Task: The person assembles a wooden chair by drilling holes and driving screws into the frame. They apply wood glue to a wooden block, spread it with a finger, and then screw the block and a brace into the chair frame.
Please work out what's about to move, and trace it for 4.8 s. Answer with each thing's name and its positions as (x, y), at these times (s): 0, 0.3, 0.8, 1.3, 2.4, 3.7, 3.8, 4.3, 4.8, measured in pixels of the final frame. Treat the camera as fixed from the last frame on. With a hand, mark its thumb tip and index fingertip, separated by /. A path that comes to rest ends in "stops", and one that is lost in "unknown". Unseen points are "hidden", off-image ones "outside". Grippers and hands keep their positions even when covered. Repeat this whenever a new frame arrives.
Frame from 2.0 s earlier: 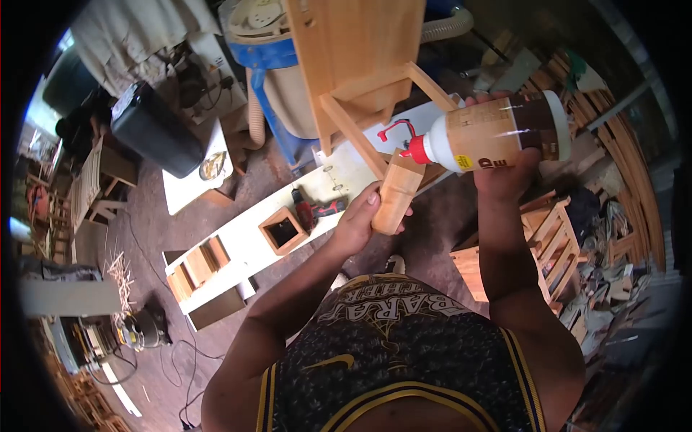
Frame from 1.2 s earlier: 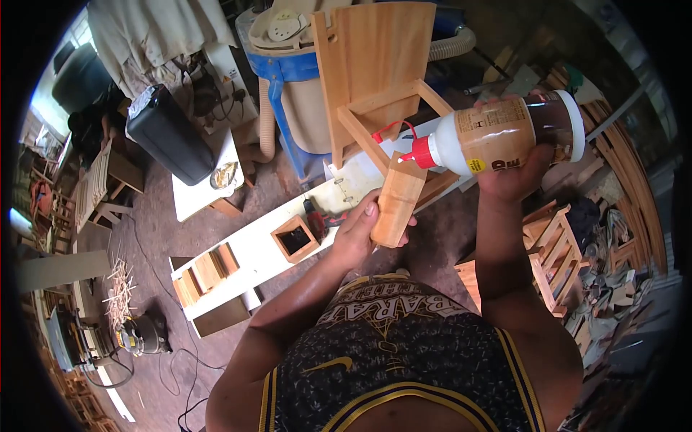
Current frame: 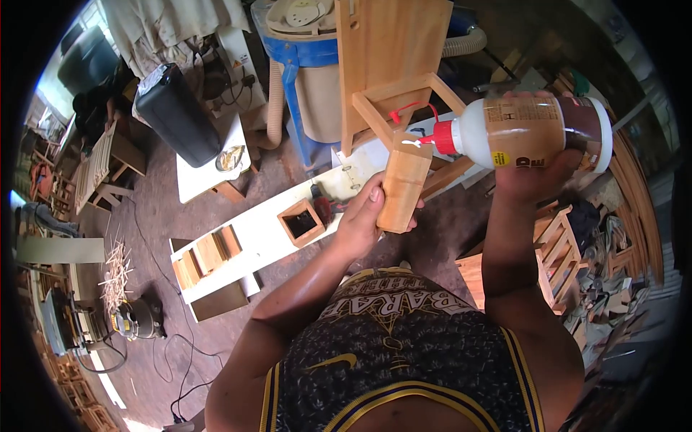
white wood glue bottle with red cap: (527, 133) (525, 136) (506, 126) (498, 117) (510, 150) (278, 189) (247, 203) (254, 224) (263, 228)
small rectangular wooden block: (403, 184) (400, 185) (404, 185) (365, 181) (363, 180) (267, 241) (243, 257) (194, 289) (164, 243)
left hand: (374, 184)/(404, 171) (370, 185)/(401, 173) (379, 189)/(408, 173) (350, 186)/(375, 159) (321, 184)/(365, 151) (250, 257)/(264, 226) (229, 270)/(242, 244) (186, 298)/(198, 279) (155, 257)/(164, 231)
right hand: (581, 163)/(562, 95) (584, 170)/(564, 97) (557, 131)/(523, 95) (546, 123)/(516, 93) (577, 175)/(537, 101) (297, 158)/(274, 168) (259, 175)/(248, 184) (263, 232)/(262, 228) (201, 240)/(176, 223)

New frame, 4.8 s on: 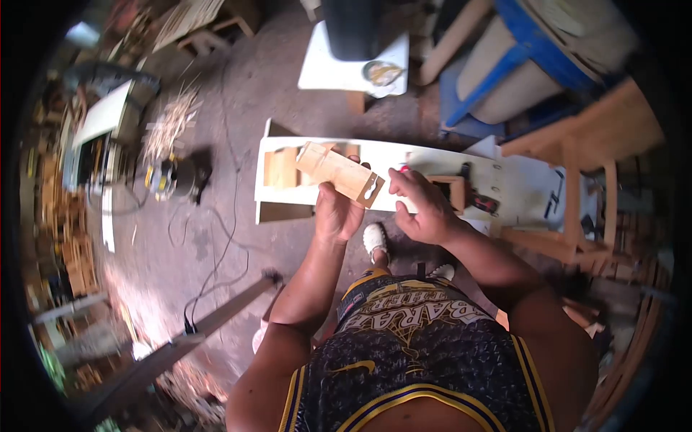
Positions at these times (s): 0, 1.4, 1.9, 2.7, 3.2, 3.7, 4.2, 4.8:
small rectangular wooden block: (339, 174) (601, 290) (583, 263) (587, 270) (603, 288) (603, 284) (604, 282) (603, 277)
left hand: (319, 190)/(338, 151) (597, 296)/(608, 272) (577, 268)/(593, 243) (582, 276)/(596, 248) (599, 293)/(612, 270) (601, 287)/(611, 265) stops
right hand: (402, 201)/(390, 166) (588, 321)/(601, 317) (565, 309)/(592, 292) (570, 316)/(594, 300) (583, 328)/(601, 319) (588, 323)/(600, 317) (588, 318)/(603, 314) (594, 307)/(610, 302)

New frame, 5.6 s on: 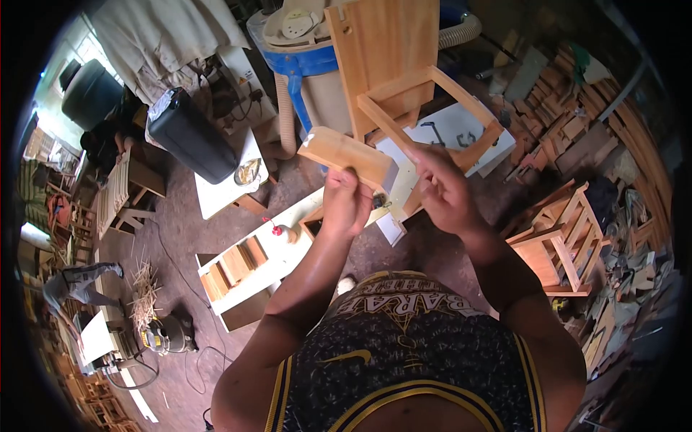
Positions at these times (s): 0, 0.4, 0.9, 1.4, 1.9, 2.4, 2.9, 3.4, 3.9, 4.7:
small rectangular wooden block: (347, 159) (382, 182) (384, 193) (387, 196) (387, 205) (388, 204) (392, 201) (386, 202) (379, 204) (365, 218)
left hand: (338, 174)/(354, 144) (392, 214)/(390, 184) (388, 225)/(390, 189) (391, 231)/(392, 197) (390, 236)/(394, 199) (392, 239)/(394, 201) (396, 237)/(397, 196) (391, 238)/(394, 203) (385, 237)/(386, 202) (352, 245)/(378, 213)
right hand: (426, 185)/(406, 151) (406, 192)/(381, 156) (415, 188)/(383, 164) (417, 205)/(385, 182) (418, 203)/(383, 177) (423, 185)/(388, 165) (422, 201)/(388, 175) (411, 213)/(376, 194) (415, 214)/(380, 194) (395, 185)/(359, 182)

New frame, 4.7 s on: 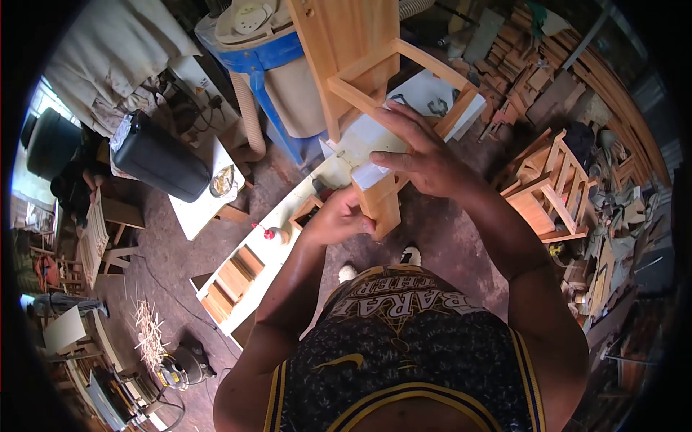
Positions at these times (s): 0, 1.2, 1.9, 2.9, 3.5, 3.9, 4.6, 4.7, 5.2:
small rectangular wooden block: (377, 199) (406, 96) (354, 129) (232, 236) (261, 207) (264, 209) stops
red and black cordless drill: (322, 189) (322, 189) (322, 189) (323, 194) (260, 185) (253, 194) (247, 195) (246, 195) (240, 197)
left hand: (372, 230)/(387, 191) (428, 99)/(406, 101) (365, 128)/(350, 129) (247, 241)/(230, 241) (265, 215)/(254, 209) (268, 212)/(257, 212) (269, 216)/(263, 213) (268, 215)/(264, 215) (270, 215)/(267, 217)
right hand: (402, 158)/(369, 162) (432, 111)/(417, 83) (383, 135)/(378, 93) (345, 197)/(328, 183) (282, 200)/(277, 180) (275, 205)/(272, 190) (269, 205)/(268, 191) (268, 206)/(267, 191) (264, 207)/(264, 201)

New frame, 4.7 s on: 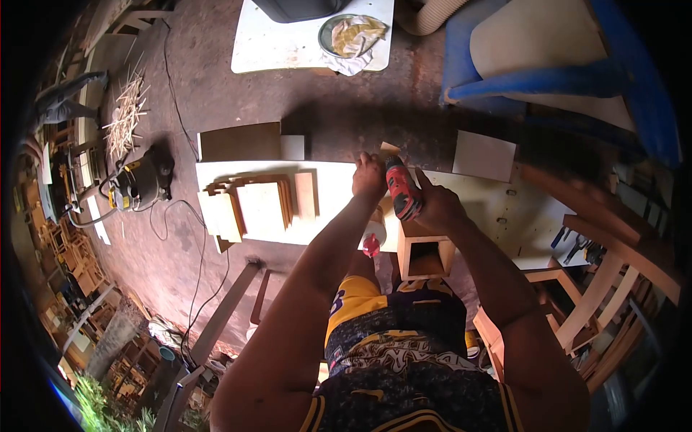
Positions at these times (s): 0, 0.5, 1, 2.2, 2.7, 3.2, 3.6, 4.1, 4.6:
right hand: (406, 206)/(421, 170) (400, 204)/(404, 179) (410, 202)/(408, 177) (398, 225)/(403, 186) (399, 226)/(407, 198) (398, 216)/(411, 199) (399, 220)/(411, 202) (397, 215)/(410, 201) (395, 213)/(408, 200)

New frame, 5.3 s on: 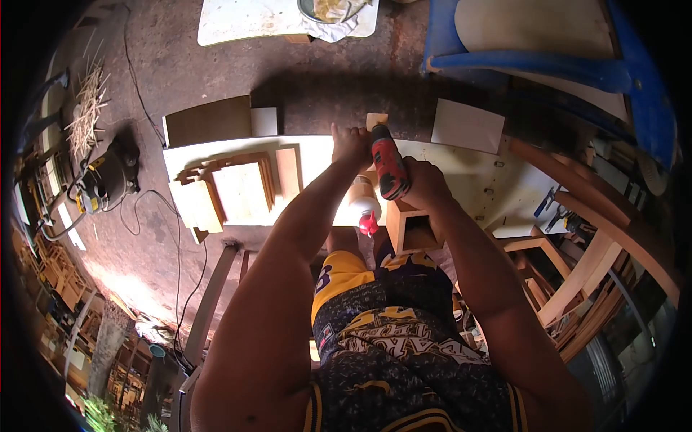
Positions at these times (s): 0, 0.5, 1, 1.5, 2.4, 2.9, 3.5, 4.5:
small rectangular wooden block: (374, 134) (374, 133) (376, 129) (379, 128) (383, 100) (371, 132) (381, 139) (376, 138)
red and black cordless drill: (389, 164) (386, 159) (387, 156) (389, 161) (481, 193) (474, 191) (472, 195) (414, 182)
left hand: (374, 153)/(360, 133) (372, 151)/(361, 131) (372, 152)/(362, 133) (373, 154)/(364, 132) (382, 109)/(384, 99) (375, 144)/(367, 141) (371, 141)/(381, 128) (375, 143)/(363, 124)
right hand: (393, 185)/(403, 172) (390, 179)/(402, 164) (394, 179)/(403, 163) (397, 187)/(407, 171) (472, 214)/(486, 183) (466, 215)/(475, 183) (465, 217)/(475, 186) (421, 204)/(426, 171)

